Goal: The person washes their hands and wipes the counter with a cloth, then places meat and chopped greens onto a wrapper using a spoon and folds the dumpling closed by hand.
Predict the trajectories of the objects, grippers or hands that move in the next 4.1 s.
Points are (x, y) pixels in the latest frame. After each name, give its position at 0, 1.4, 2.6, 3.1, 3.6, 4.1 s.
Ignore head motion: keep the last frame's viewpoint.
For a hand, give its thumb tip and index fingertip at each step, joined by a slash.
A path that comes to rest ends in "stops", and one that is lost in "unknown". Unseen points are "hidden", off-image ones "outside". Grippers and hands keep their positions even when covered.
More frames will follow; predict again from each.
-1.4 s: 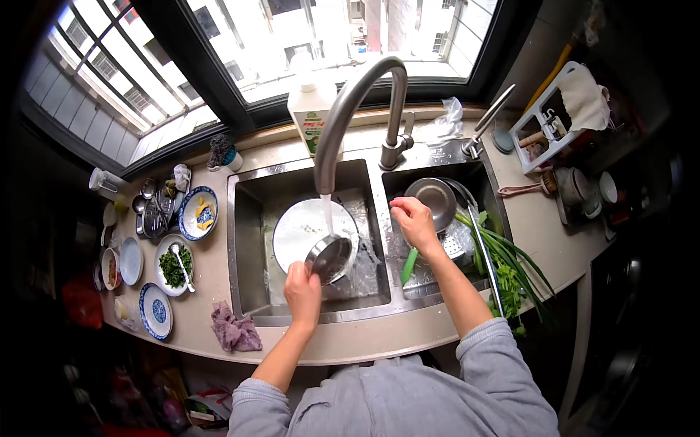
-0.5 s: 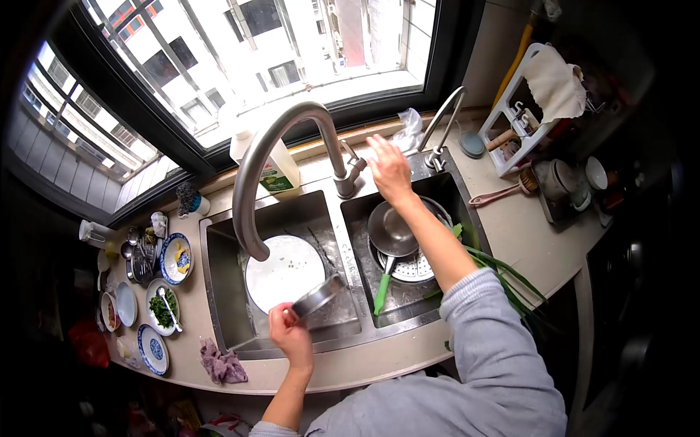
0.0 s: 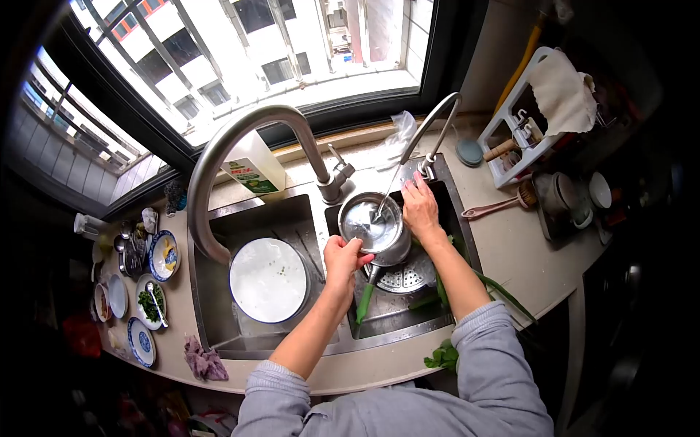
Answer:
small steel bowl: (370, 222) (372, 225) (188, 362) (150, 389) (154, 406) (145, 363)
purple cloth: (203, 359) (203, 359) (203, 359) (197, 378) (168, 318) (135, 343)
left hand: (359, 241)/(349, 244) (356, 231)/(351, 211) (192, 356)/(187, 353) (159, 390)/(151, 388) (160, 411)/(155, 409) (150, 361)/(144, 356)
right hand: (406, 198)/(403, 188) (424, 181)/(426, 176) (284, 312)/(286, 304) (206, 374)/(192, 369) (189, 312)/(184, 303) (183, 349)/(175, 339)

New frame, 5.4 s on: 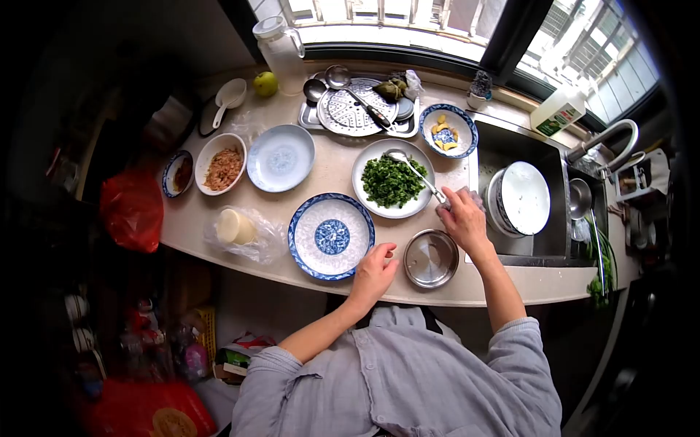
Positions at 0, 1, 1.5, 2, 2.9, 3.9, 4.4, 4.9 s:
small steel bowl: (431, 259) (507, 258) (579, 230) (600, 185) (590, 192) (591, 199) (479, 255) (422, 265)
purple cloth: (470, 200) (463, 216) stops
left hand: (393, 262)/(390, 247) (497, 268)/(491, 239) (576, 233)/(568, 213) (599, 191)/(592, 176) (589, 197)/(579, 185) (586, 210)/(575, 194) (480, 275)/(458, 262) (428, 285)/(407, 284)
right hand: (446, 211)/(448, 193) (525, 266)/(523, 261) (602, 239)/(600, 238) (611, 175)/(609, 177) (604, 179)/(603, 179) (606, 171)/(605, 171) (606, 214)/(605, 212) (592, 238)/(594, 231)

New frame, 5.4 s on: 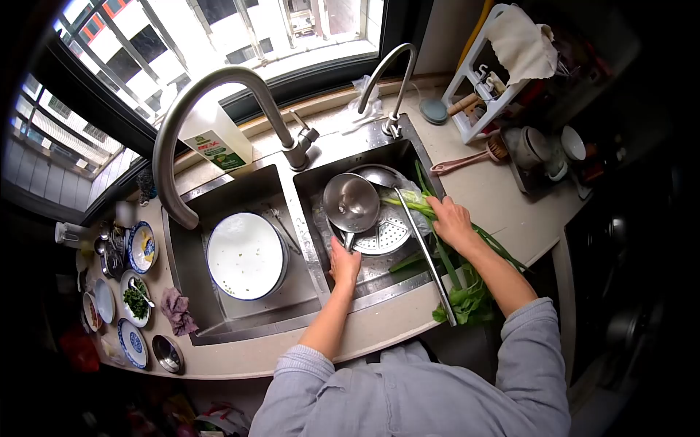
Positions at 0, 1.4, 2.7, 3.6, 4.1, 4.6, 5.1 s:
bunch of green onions: (454, 226) (462, 201) (429, 212) stops
crumpled clear plastic bag: (413, 213) (343, 207) (296, 297) (307, 282) (306, 248) (315, 248) (314, 243)
left hand: (356, 253)/(332, 237) (280, 197)/(279, 193) (274, 312)/(271, 299) (291, 312)/(285, 298) (309, 253)/(301, 242) (310, 246)/(302, 233) (348, 250)/(325, 233)
right hand: (438, 221)/(430, 201) (490, 223)/(477, 195) (324, 249)/(321, 244) (336, 235)/(330, 231) (350, 236)/(339, 211) (343, 232)/(334, 213) (339, 240)/(323, 232)

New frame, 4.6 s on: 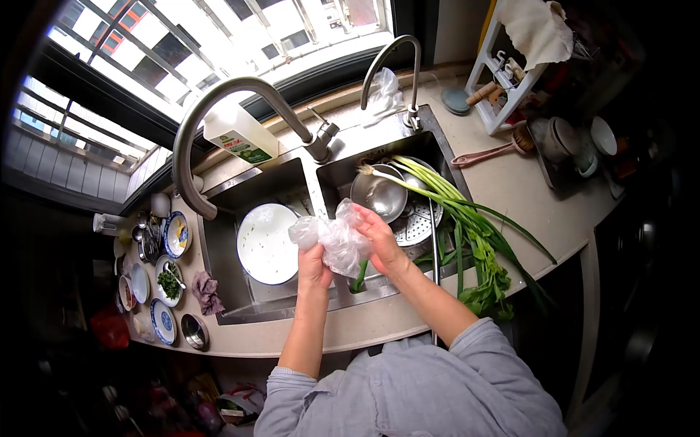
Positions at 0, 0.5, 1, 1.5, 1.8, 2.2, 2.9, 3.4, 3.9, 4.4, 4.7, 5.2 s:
crumpled clear plastic bag: (334, 238) (335, 233) (322, 252) (218, 366) (235, 429) outside (283, 432) (283, 432) (283, 432) (283, 432) (283, 432) hidden
left hand: (325, 237)/(319, 224) (360, 242)/(339, 224) (307, 268)/(295, 251) (207, 404)/(198, 389) outside outside outside outside outside (124, 429)/(123, 427) (117, 412)/(119, 411) (191, 405)/(189, 403)
right hand: (353, 224)/(348, 206) (349, 232)/(337, 223) (367, 229)/(365, 224) (215, 383)/(216, 376) (216, 434)/(217, 432) outside (269, 435)/(270, 435) outside outside (174, 401)/(172, 400) (145, 373)/(143, 361) (224, 304)/(228, 298)

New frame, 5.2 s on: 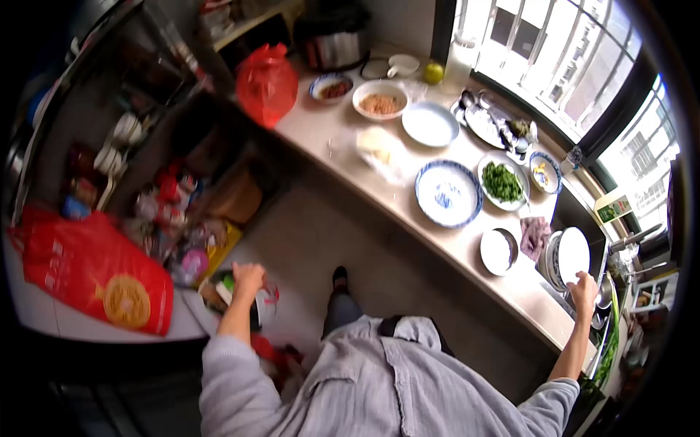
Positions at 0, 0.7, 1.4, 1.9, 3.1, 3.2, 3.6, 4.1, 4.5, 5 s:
small steel bowl: (499, 251) (499, 251) (499, 251) (499, 251) (492, 265) (497, 258) (505, 237) stops
clear plastic dumpling wrapper bag: (377, 153) (366, 145) (380, 137) stops
pale blue plate: (430, 123) (430, 123) (430, 123) (434, 124) (502, 178) (501, 180) (498, 174) stops
white plate of chopped greens: (502, 181) (502, 181) (502, 181) (502, 178) (429, 129) stops
small metal spoon: hidden (518, 185) (518, 185) (518, 185) (518, 185) (518, 185) (518, 185) (440, 118) (433, 100) (440, 115)
left hand: (262, 280)/(260, 273) (337, 147)/(343, 144) (365, 104)/(360, 102) (414, 133)/(415, 130) (479, 164)/(483, 168) (480, 166)/(482, 171) (474, 159)/(470, 155) (343, 121)/(342, 119) (355, 103)/(352, 102) (364, 112)/(359, 112)
right hand: (578, 271)/(580, 270) (379, 161)/(383, 163) (518, 212)/(519, 217) (516, 202)/(515, 200) (504, 273)/(510, 271) (511, 267)/(518, 263) (526, 209)/(526, 208) (455, 110)/(456, 107) (395, 144)/(396, 144) (458, 120)/(460, 115)

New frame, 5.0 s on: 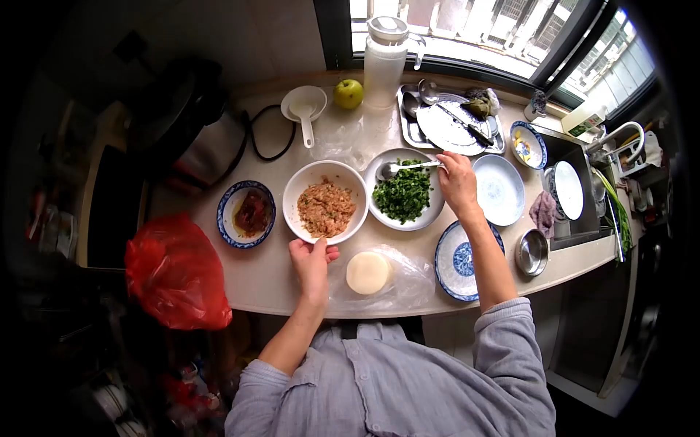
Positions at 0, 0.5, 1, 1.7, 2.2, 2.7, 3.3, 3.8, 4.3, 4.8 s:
single round dumpling wrapper: hidden hidden hidden (370, 273) (371, 273) (372, 272) (373, 268) (371, 248) (345, 244) (348, 255)
left hand: (323, 236)/(313, 235) (365, 298)/(363, 271) (363, 298)/(363, 269) (362, 297)/(363, 286) (360, 292)/(360, 286) (358, 293)/(357, 286) (357, 277)/(355, 271) (321, 229)/(348, 227) (320, 224)/(354, 215) (332, 241)/(350, 230)
right hand: (442, 167)/(440, 157) (399, 263)/(399, 261) (400, 280)/(397, 275) (392, 285)/(392, 280) (389, 286)/(391, 279) (383, 289)/(393, 279) (374, 288)/(390, 262) (379, 237)/(376, 238) (446, 181)/(443, 166) (441, 160)/(437, 155)

